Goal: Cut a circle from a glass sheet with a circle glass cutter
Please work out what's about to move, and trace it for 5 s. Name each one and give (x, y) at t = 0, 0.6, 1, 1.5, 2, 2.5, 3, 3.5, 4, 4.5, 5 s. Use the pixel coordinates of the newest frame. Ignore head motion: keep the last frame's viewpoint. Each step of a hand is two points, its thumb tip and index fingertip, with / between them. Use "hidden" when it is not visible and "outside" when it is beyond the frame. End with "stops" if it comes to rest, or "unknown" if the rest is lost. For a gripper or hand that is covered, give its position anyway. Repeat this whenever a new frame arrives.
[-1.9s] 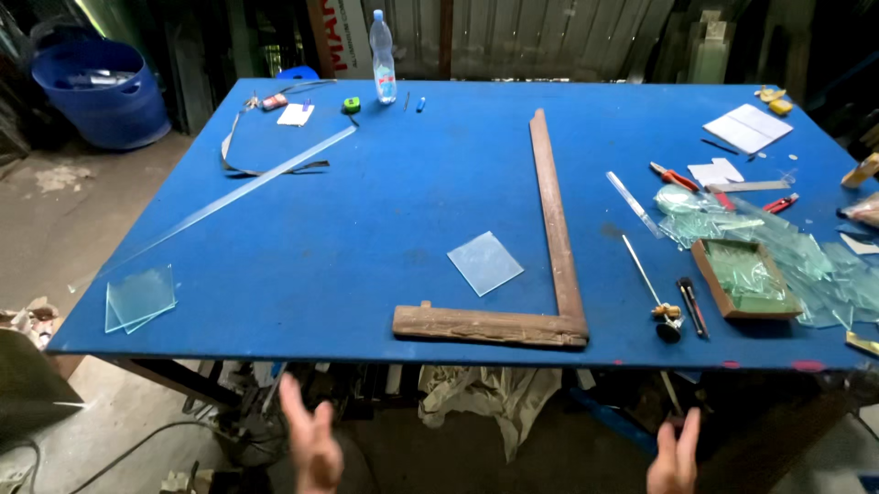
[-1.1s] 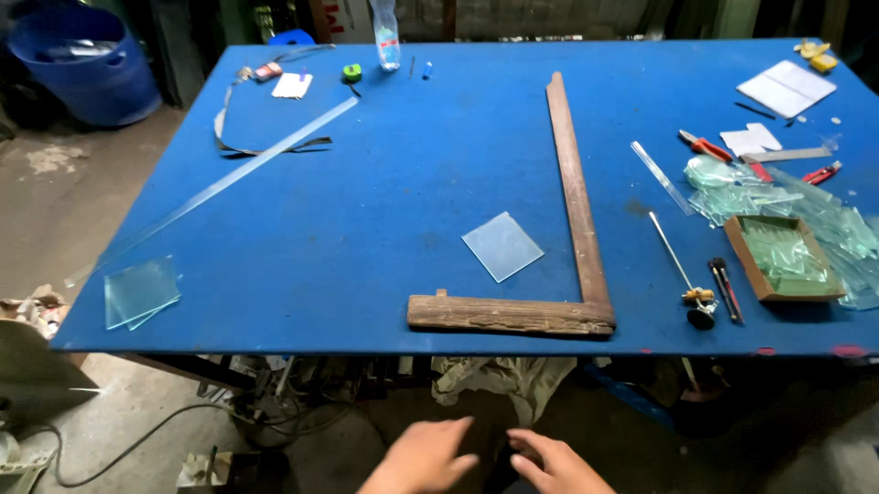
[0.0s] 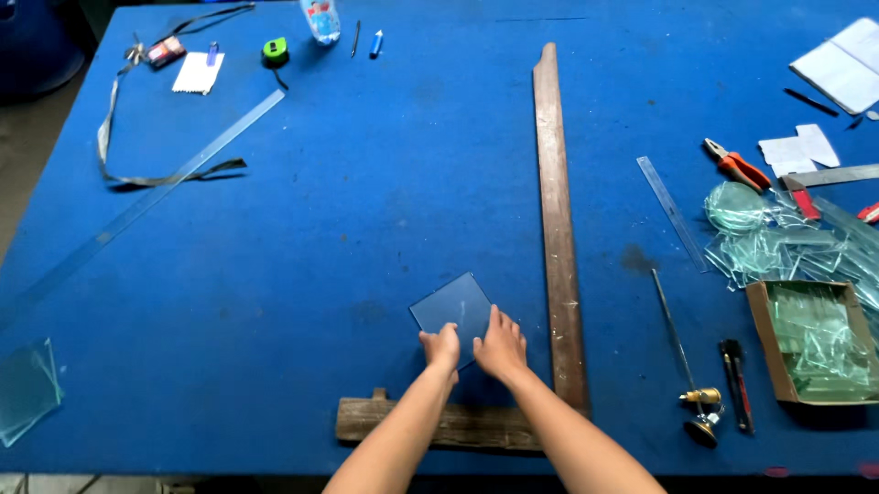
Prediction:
square clear glass sheet: (455, 316) (472, 319) (482, 316) (488, 360) (475, 332) (463, 327) (467, 350) (456, 340) (480, 322) (494, 363) (497, 345)
left hand: (454, 325)/(424, 332) (431, 326)/(432, 315) (415, 323)/(420, 321) (424, 367)/(442, 303) (452, 355)/(444, 292) (447, 363)/(442, 297) (441, 361)/(451, 307) (434, 345)/(438, 296) (420, 319)/(420, 304) (459, 358)/(458, 347) (471, 372)/(466, 354)
right hand: (478, 341)/(495, 308) (513, 325)/(511, 320) (551, 330)/(546, 315) (564, 358)/(565, 334) (463, 463)/(485, 341) (465, 450)/(480, 327) (482, 421)/(471, 329) (449, 433)/(453, 315) (514, 337)/(507, 320) (518, 355)/(528, 339) (554, 363)/(565, 346)

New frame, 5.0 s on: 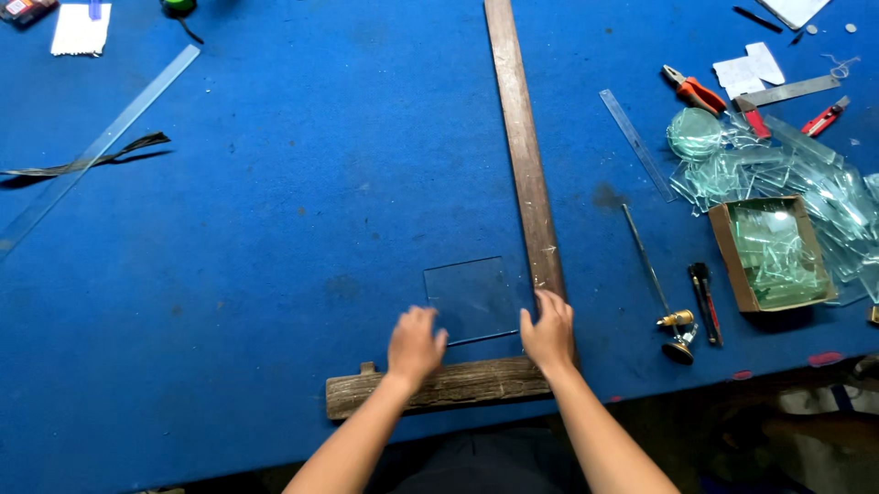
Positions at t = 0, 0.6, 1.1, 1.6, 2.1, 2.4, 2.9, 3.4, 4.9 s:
square clear glass sheet: (471, 301) (471, 301) (471, 301) (471, 302) (494, 314) stops
wooden L-shaped square: (537, 222) (496, 229) (376, 232) (378, 242) stops
circle glass cutter with brass knobs and long rod: (668, 309) (668, 309) (668, 309) (668, 309) (668, 309) (668, 309) (630, 302) (556, 283) (467, 292)
left hand: (443, 334)/(436, 316) (387, 407)/(390, 364) (226, 349)/(237, 321) (499, 306)/(462, 261) (547, 320)/(516, 278) (555, 326)/(522, 285) (465, 373)/(425, 349) (465, 312)/(457, 294) (446, 274)/(436, 264)
right hand: (525, 313)/(535, 294) (496, 334)/(503, 325) (350, 341)/(353, 338) (510, 390)/(508, 399) (616, 381)/(608, 380) (676, 337)/(703, 334) (625, 326)/(630, 324) (551, 308)/(561, 307) (496, 320)/(502, 310)

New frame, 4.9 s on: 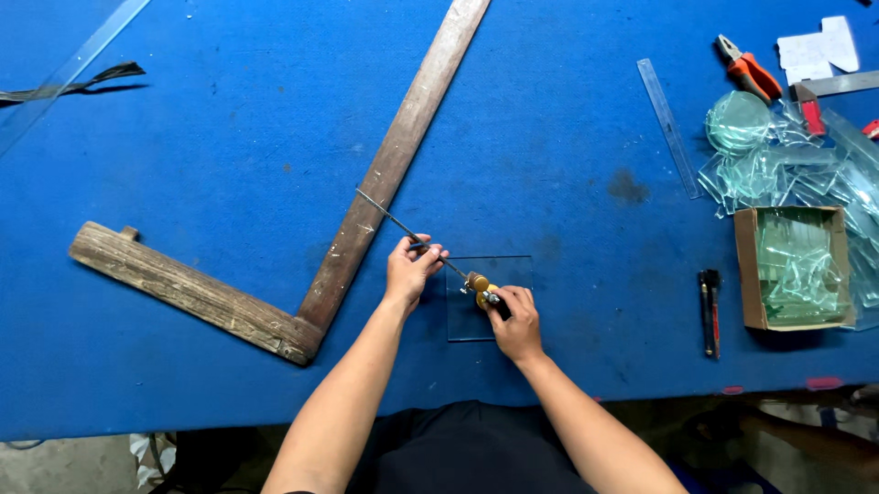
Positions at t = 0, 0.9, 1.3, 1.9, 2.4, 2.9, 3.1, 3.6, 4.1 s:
left hand: (438, 250)/(429, 237) (457, 249)/(449, 236) (454, 252)/(445, 240) (449, 254)/(444, 251) (448, 257)/(445, 253) (448, 253)/(446, 255) (450, 251)/(448, 254) (436, 265)/(433, 269) (430, 283)/(431, 289)
right hand: (486, 304)/(493, 295) (486, 304)/(496, 295) (484, 305)/(494, 294) (485, 304)/(495, 293) (501, 306)/(501, 283) (471, 296)/(478, 273) (471, 294)/(479, 272) (507, 297)/(524, 293) (486, 287)/(468, 294)

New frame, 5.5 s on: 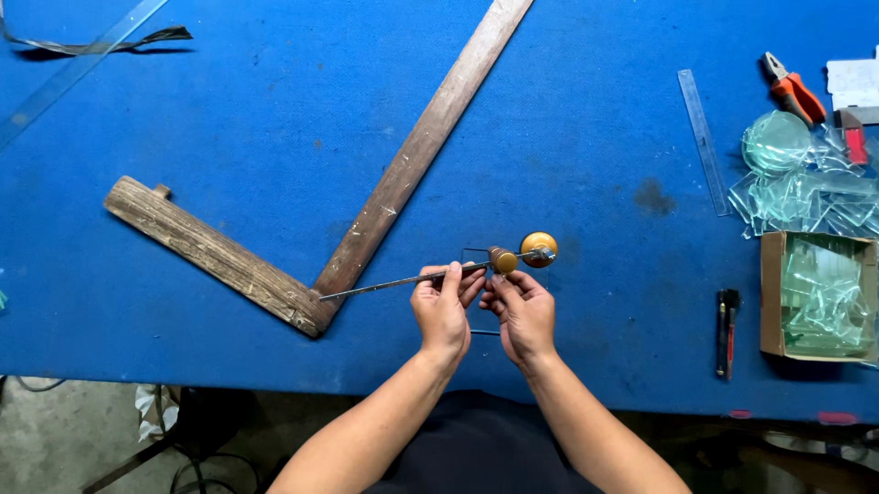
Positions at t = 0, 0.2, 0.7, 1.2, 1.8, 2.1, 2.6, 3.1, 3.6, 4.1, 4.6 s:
circle glass cutter with brass knobs and long rod: (481, 266) (481, 266) (488, 265) (488, 267) (488, 268) (487, 268) (488, 268) (487, 268) (485, 274) (480, 284) (468, 275)
right hand: (492, 276)/(494, 275) (495, 275)/(496, 275) (504, 272)/(506, 272) (501, 276)/(504, 278) (505, 276)/(503, 278) (507, 277)/(503, 281) (509, 278)/(504, 280) (512, 274)/(500, 279) (510, 280)/(489, 290) (495, 289)/(489, 296) (496, 325)/(514, 292)

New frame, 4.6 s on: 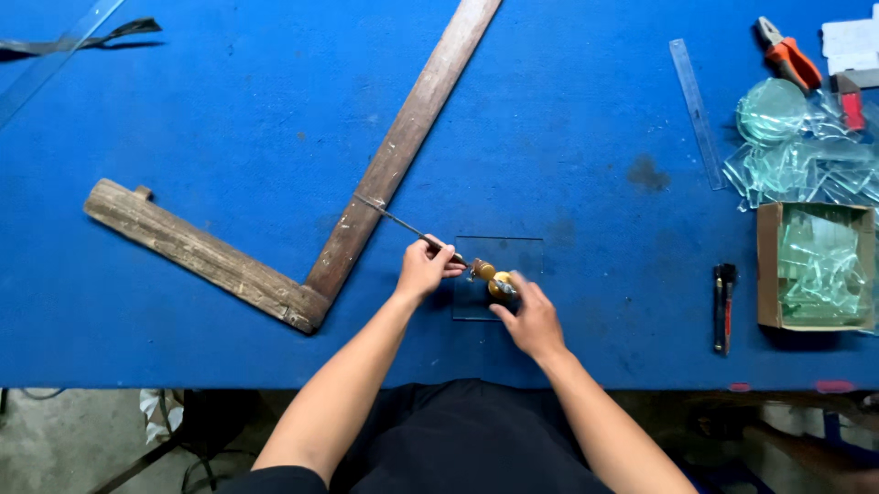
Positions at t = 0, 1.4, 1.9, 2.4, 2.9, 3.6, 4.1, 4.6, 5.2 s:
circle glass cutter with brass knobs and long rod: (461, 261) (497, 234) (528, 236) (469, 243) (453, 278) (455, 295) (464, 318) (457, 309) (454, 276)
left hand: (451, 246)/(450, 250) (498, 208)/(496, 209) (540, 219)/(539, 214) (458, 228)/(452, 231) (433, 275)/(432, 279) (437, 294)/(435, 298) (449, 322)/(448, 326) (438, 311)/(438, 314) (427, 270)/(430, 274)
right hand: (492, 309)/(509, 275) (488, 290)/(499, 268) (488, 288)/(504, 275) (490, 291)/(504, 268) (491, 292)/(503, 268) (503, 293)/(502, 269) (503, 294)/(501, 269) (502, 293)/(500, 268) (516, 308)/(521, 284)

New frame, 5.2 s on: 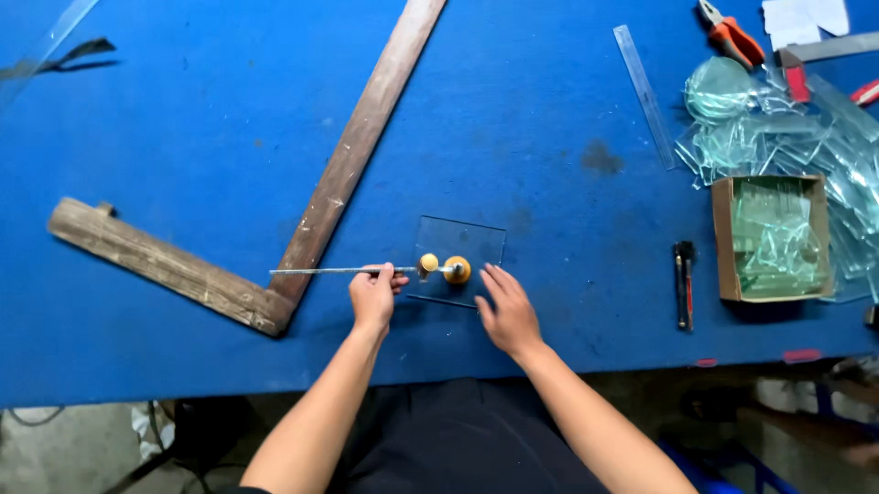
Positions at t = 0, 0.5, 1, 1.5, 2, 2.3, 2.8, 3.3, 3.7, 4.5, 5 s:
left hand: (390, 265)/(394, 269) (393, 253)/(396, 257) (393, 256)/(396, 259) (395, 261)/(397, 266) (395, 265)/(396, 270) (396, 272)/(397, 277) (409, 291)/(405, 288) (404, 314)/(403, 311) (390, 297)/(392, 288) (457, 254)/(461, 248) (459, 253)/(460, 246)
right hand: (478, 297)/(481, 272) (453, 277)/(467, 248) (453, 280)/(461, 251) (454, 281)/(462, 251) (453, 281)/(461, 252) (453, 281)/(461, 252) (457, 281)/(462, 252) (466, 280)/(478, 244) (490, 305)/(490, 284) (470, 301)/(462, 273) (470, 302)/(464, 272)

